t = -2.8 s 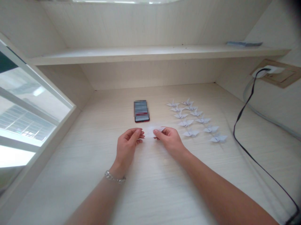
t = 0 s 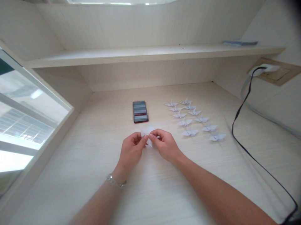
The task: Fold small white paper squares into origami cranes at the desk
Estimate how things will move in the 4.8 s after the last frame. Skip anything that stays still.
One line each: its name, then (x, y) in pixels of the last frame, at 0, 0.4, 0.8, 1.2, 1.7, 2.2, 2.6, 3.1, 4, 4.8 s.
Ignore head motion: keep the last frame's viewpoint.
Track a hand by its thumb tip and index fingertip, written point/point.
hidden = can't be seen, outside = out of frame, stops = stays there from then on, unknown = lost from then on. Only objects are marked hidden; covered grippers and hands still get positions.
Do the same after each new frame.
left hand: (149, 137)/(148, 140) (146, 136)/(145, 139) (143, 136)/(138, 130) (144, 137)/(137, 129) (142, 135)/(135, 128) (145, 136)/(140, 130) (144, 136)/(140, 131) (148, 140)/(141, 131) (146, 138)/(140, 131) (144, 137)/(140, 130)
right hand: (150, 135)/(149, 138) (147, 138)/(149, 143) (148, 139)/(148, 140) (150, 137)/(149, 137) (151, 133)/(148, 137) (148, 138)/(149, 143) (148, 140)/(150, 143) (149, 136)/(149, 138) (148, 140)/(151, 144) (148, 139)/(151, 143)

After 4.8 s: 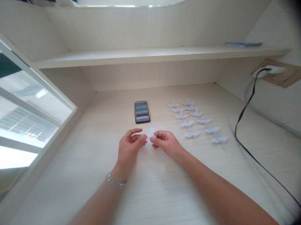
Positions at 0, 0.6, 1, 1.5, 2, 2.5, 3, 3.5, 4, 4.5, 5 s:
small white folded paper: (148, 137) (148, 138) (147, 137) (147, 140) (147, 138) (147, 135) (150, 141) (147, 142) (149, 142) (149, 144) (151, 147)
left hand: (146, 137)/(142, 130) (145, 137)/(139, 130) (135, 132)/(129, 127) (141, 136)/(135, 130) (144, 137)/(139, 132) (139, 136)/(134, 132) (149, 141)/(146, 136) (148, 145)/(146, 140) (148, 144)/(146, 140) (150, 146)/(148, 143) (152, 147)/(150, 144)
right hand: (150, 139)/(152, 143) (150, 140)/(151, 144) (150, 140)/(152, 143) (150, 142)/(151, 145) (151, 139)/(150, 138) (160, 129)/(159, 129) (154, 139)/(152, 137) (152, 144)/(150, 140) (153, 144)/(149, 140) (151, 146)/(151, 143) (153, 147)/(151, 145)

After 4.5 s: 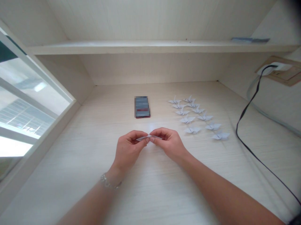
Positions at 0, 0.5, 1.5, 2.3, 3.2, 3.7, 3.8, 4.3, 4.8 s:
small white folded paper: (149, 137) (150, 141) (150, 144) (152, 144) stops

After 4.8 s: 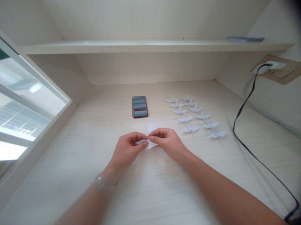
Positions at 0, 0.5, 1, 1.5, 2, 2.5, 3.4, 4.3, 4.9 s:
left hand: (149, 142)/(149, 139) (149, 143)/(149, 139) (148, 142)/(148, 138) (147, 140)/(150, 138) (149, 140)/(150, 138) (144, 137)/(147, 134) (148, 140)/(146, 137) stops

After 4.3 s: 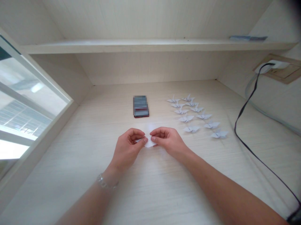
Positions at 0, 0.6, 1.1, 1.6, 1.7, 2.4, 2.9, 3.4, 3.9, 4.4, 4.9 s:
left hand: (147, 140)/(144, 136) (149, 140)/(146, 136) (149, 142)/(148, 138) (147, 140)/(148, 138) (149, 141)/(148, 139) (149, 142)/(148, 139) (149, 143)/(149, 140) (150, 143)/(149, 140) (149, 143)/(147, 139) stops
right hand: (150, 139)/(151, 136) (151, 140)/(151, 136) (151, 142)/(151, 139) (153, 140)/(154, 137) (152, 141)/(154, 138) (153, 143)/(152, 140) (154, 144)/(152, 141) (156, 144)/(154, 142) (153, 143)/(152, 138) (153, 143)/(153, 140) (156, 143)/(153, 137)

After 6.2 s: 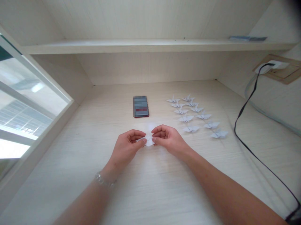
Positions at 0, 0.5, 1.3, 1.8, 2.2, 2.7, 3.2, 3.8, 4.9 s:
left hand: (148, 140)/(146, 136) (148, 139)/(147, 136) (146, 140)/(145, 135) (147, 138)/(145, 135) (147, 138)/(144, 135) (146, 140)/(147, 135) (145, 136)/(145, 133) (150, 141)/(149, 139) (150, 142)/(149, 141)
right hand: (153, 139)/(153, 133) (153, 139)/(155, 134) (153, 135)/(154, 133) (152, 138)/(152, 133) (153, 136)/(152, 133) (154, 138)/(153, 132) (154, 135)/(155, 130) (159, 127)/(157, 128) (152, 143)/(150, 140)

